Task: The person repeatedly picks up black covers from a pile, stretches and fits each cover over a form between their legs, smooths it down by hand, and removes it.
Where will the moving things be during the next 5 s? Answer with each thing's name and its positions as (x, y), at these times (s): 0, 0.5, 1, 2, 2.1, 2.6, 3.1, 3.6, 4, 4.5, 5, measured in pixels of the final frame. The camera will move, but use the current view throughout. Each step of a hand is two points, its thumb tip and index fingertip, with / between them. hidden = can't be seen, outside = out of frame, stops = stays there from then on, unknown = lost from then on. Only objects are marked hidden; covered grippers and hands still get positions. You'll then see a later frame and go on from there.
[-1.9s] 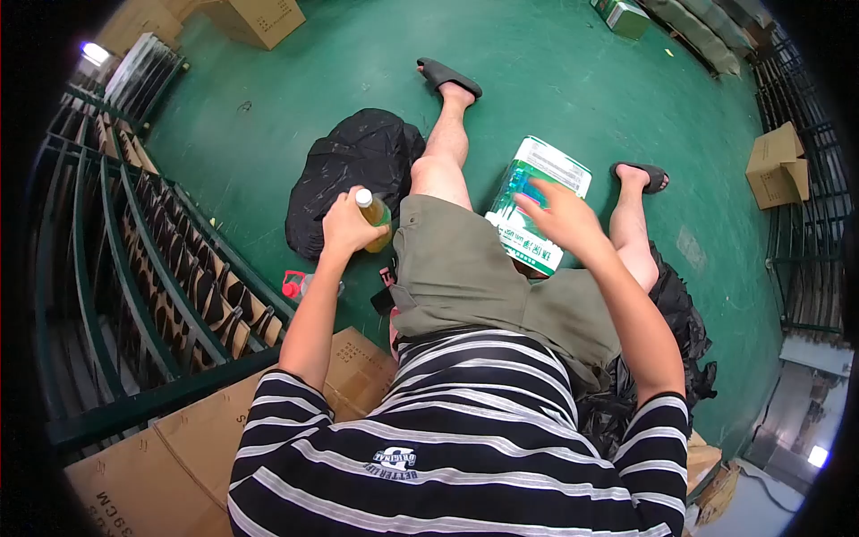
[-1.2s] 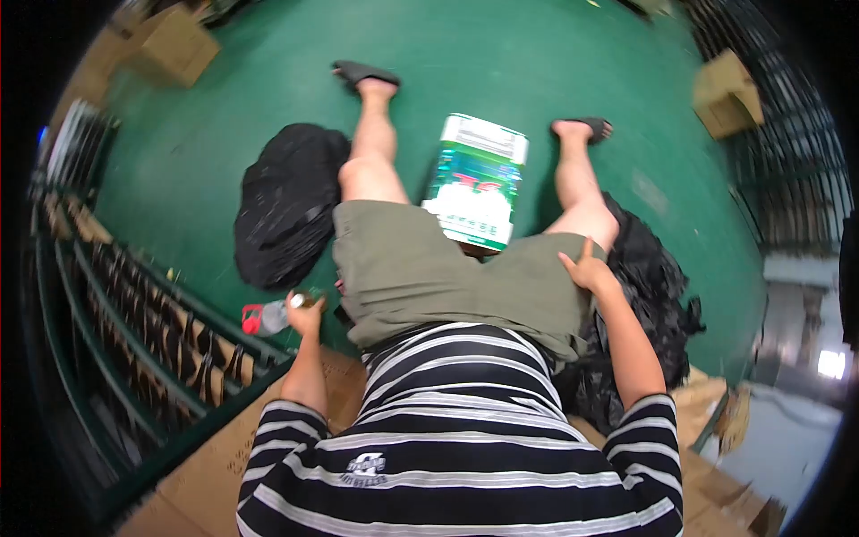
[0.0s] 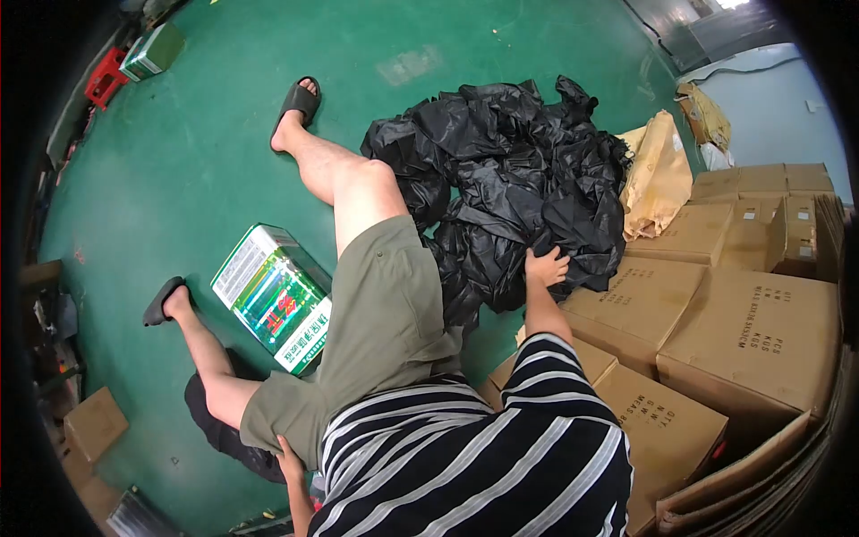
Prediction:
black fabric cover: (574, 236) (586, 249) (72, 203) (121, 264) (124, 272) (116, 259) (127, 276) (134, 266) (124, 237) (144, 259) (153, 279)
black fabric cover: hidden hidden hidden (266, 83) (266, 83) (263, 73) (402, 54) hidden hidden hidden hidden
left hand: (274, 436)/(275, 443) (196, 433)/(182, 405) (116, 313)/(90, 275) (116, 286)/(112, 279) (121, 298)/(117, 291) (113, 286)/(106, 276) (106, 271)/(117, 265) (100, 253)/(118, 230) (101, 262)/(105, 247) (108, 270)/(117, 270) (129, 275)/(135, 259)
right hand: (532, 252)/(559, 248) (591, 258)/(598, 257) unknown

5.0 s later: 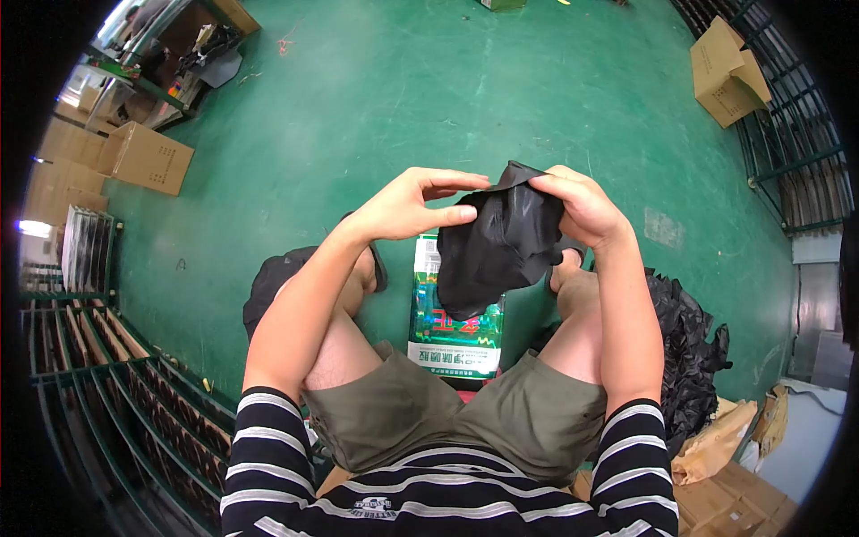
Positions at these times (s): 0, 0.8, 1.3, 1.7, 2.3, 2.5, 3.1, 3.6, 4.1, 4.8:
black fabric cover: (497, 242) (461, 283) (469, 247) (488, 239) (460, 257) (470, 257) (458, 395) (457, 304) stops
left hand: (474, 202)/(487, 194) (399, 231)/(431, 237) (444, 206)/(483, 221) (434, 216)/(475, 236) (422, 199)/(465, 216) (405, 231)/(443, 242) (373, 379)/(339, 363) (411, 240)/(416, 243) (402, 238)/(404, 247) (401, 296)/(406, 313)
right hand: (533, 175)/(526, 184) (539, 252)/(567, 263) (510, 164)/(478, 162) (531, 151)/(540, 170) (530, 173)/(488, 196) (531, 221)/(538, 225) (544, 372)/(540, 357) (503, 246)/(502, 249) (522, 243)/(519, 253) (511, 292)/(510, 302)

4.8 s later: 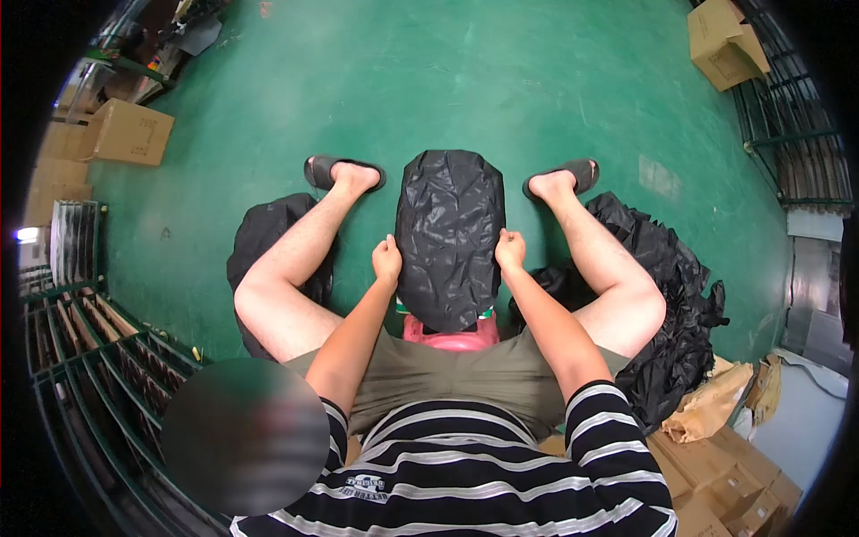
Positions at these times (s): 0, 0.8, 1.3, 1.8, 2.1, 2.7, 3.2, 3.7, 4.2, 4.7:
left hand: (388, 235)/(394, 253) (400, 234)/(381, 219) (441, 262)/(428, 230) (451, 295)/(456, 261) (452, 319)/(455, 286) (438, 321)/(446, 306) (441, 322)/(439, 310) (445, 320)/(442, 310) (443, 323)/(444, 309) (464, 302)/(465, 278)
right hand: (504, 229)/(503, 239) (508, 228)/(523, 222) (465, 252)/(488, 221) (463, 276)/(491, 225) (463, 306)/(480, 250) (456, 325)/(460, 307) (462, 338)/(454, 318) (655, 311)/(654, 312) (650, 313)/(651, 315) (670, 250)/(674, 255)

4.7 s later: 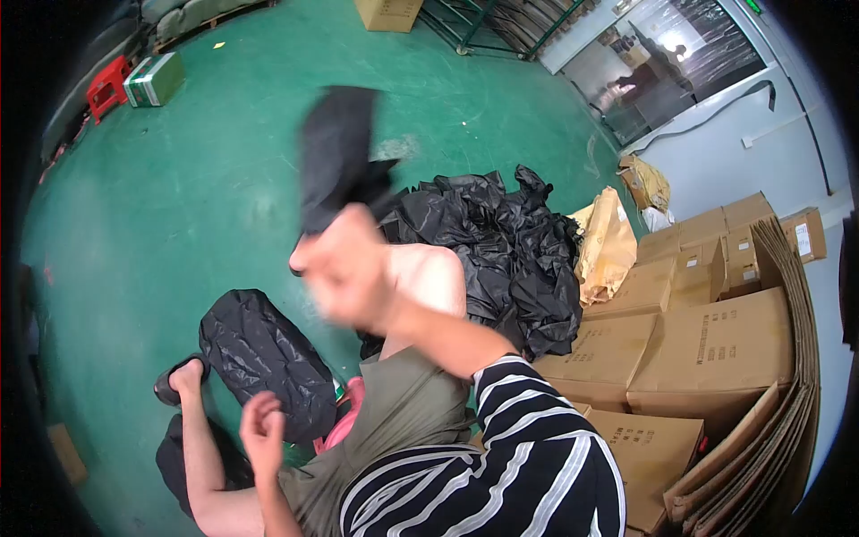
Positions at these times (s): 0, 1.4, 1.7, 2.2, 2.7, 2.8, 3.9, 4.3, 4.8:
black fabric cover: (341, 158) (251, 420) (224, 439) (249, 441) (282, 447) (292, 442) (322, 491) (294, 493) (303, 500)
left hand: (281, 415)/(269, 397) (215, 440)/(173, 408) (204, 464)/(177, 423) (161, 459)/(169, 430) (244, 468)/(258, 426) (273, 482)/(298, 447) (287, 505)/(329, 488) outside/(305, 536) outside/(318, 529)
right hand: (315, 261)/(311, 266) (264, 484)/(270, 466) (280, 529)/(272, 512) (249, 374)/(256, 387) (262, 389)/(298, 385) (263, 396)/(298, 385) (315, 452)/(312, 420) (304, 389)/(307, 363) (285, 423)/(293, 382)

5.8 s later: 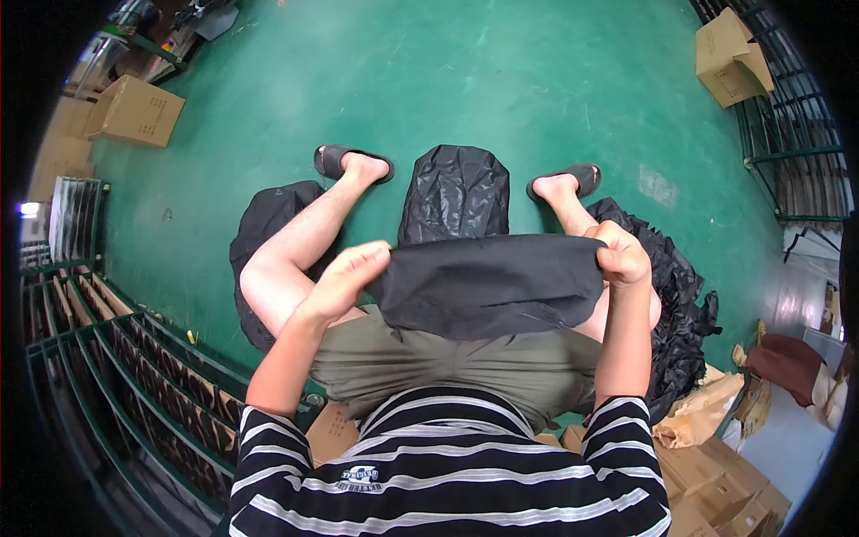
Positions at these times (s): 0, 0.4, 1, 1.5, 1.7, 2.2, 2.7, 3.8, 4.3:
black fabric cover: (483, 285) (473, 361) (448, 361) (456, 225) (456, 223) (454, 226) stops
left hand: (389, 263)/(395, 274) (361, 334)/(386, 323) (376, 331)/(367, 334) (418, 143)/(425, 143) (416, 131)/(420, 139) (416, 213)/(393, 202) (392, 237)/(388, 239) (400, 265)/(394, 269) (431, 241)/(408, 219)
right hand: (602, 256)/(597, 274) (590, 286)/(583, 301) (534, 330)/(550, 337) (503, 148)/(496, 154) (510, 142)/(507, 149) (506, 210)/(514, 221) (508, 229)/(509, 241) (464, 247)/(484, 217) (462, 257)/(483, 223)

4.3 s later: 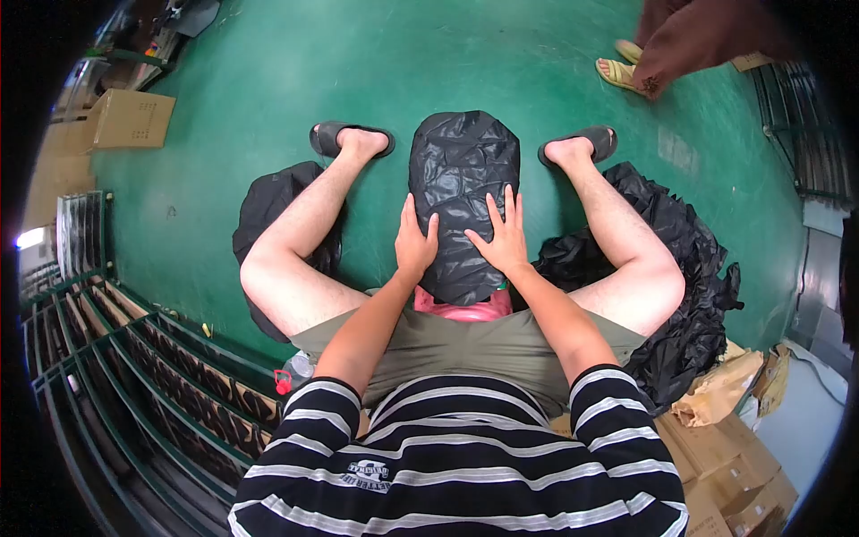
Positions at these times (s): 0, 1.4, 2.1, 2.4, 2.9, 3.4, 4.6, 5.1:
black fabric cover: hidden hidden hidden (693, 326) (624, 174) (407, 229) (509, 281) (470, 310)
left hand: (435, 217)/(409, 195) (437, 219)/(411, 195) (437, 219)/(412, 195) (435, 219)/(412, 197) (403, 193)/(409, 184) (342, 207)/(390, 195) (394, 251)/(395, 230) (359, 233)/(383, 221)
right hand: (470, 233)/(490, 194) (624, 309)/(629, 308) (648, 334)/(653, 344) (702, 305)/(705, 313) (556, 324)/(558, 317) (470, 345)/(471, 328) (653, 239)/(613, 202) (599, 325)/(592, 270)

